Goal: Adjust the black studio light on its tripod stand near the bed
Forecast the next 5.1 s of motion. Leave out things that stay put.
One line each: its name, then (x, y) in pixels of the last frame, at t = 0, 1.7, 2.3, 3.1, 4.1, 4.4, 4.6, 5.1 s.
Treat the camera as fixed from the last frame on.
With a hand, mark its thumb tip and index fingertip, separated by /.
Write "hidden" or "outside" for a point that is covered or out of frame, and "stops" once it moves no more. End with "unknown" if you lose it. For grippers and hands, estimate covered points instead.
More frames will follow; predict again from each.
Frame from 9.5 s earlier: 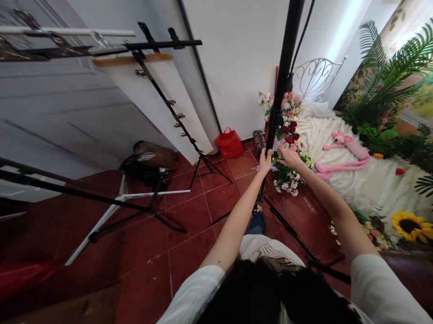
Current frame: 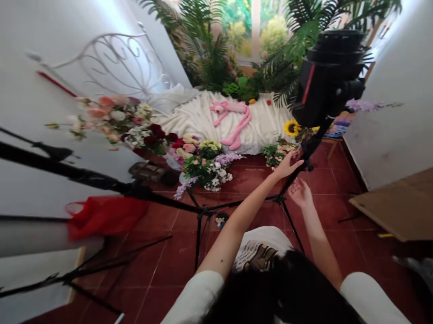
black studio light with red stripe on tripod stand: (313, 142) (313, 141) (312, 142) (316, 129) (321, 124) stops
left hand: (301, 159)/(300, 153) (309, 156)/(309, 156) (310, 158)/(307, 155) (316, 145)/(312, 147) unknown

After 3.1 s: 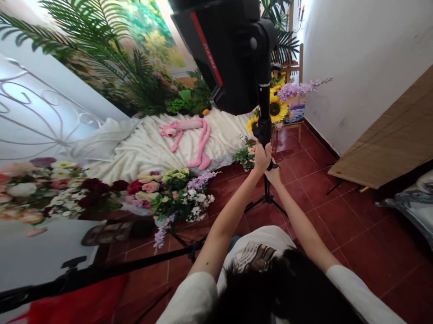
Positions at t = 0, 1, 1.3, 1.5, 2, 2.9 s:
right hand: (261, 165)/(264, 157) (277, 162)/(278, 172) (275, 162)/(276, 170) stops

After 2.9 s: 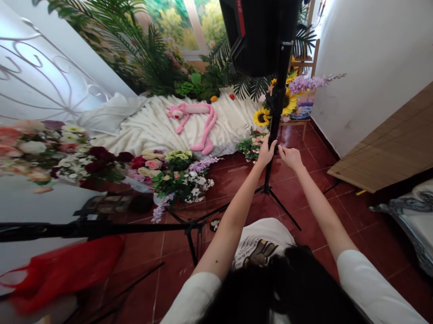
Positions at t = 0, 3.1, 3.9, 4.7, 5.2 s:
black studio light with reflector dish on tripod stand: (83, 229) (83, 229) (83, 229) outside (1, 226)
black studio light with red stripe on tripod stand: (277, 108) (276, 112) (253, 161) stops
left hand: (276, 139)/(276, 134) (273, 143)/(273, 133) (159, 212)/(167, 212) (84, 219)/(67, 224) (81, 222)/(65, 225)
right hand: (278, 148)/(280, 155) (279, 142)/(281, 159) (216, 177)/(225, 184) (94, 208)/(85, 207) (85, 209)/(73, 211)

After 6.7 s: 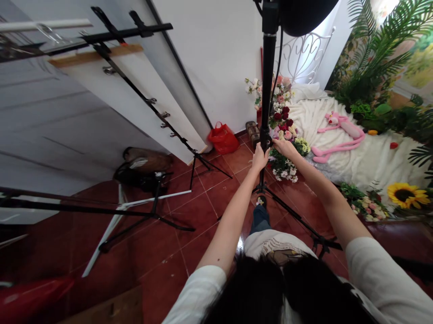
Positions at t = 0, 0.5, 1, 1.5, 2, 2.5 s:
right hand: (274, 146)/(272, 141) (274, 145)/(272, 142) (271, 144)/(268, 138) (272, 146)/(268, 142) (274, 145)/(270, 143) (274, 167)/(270, 159)

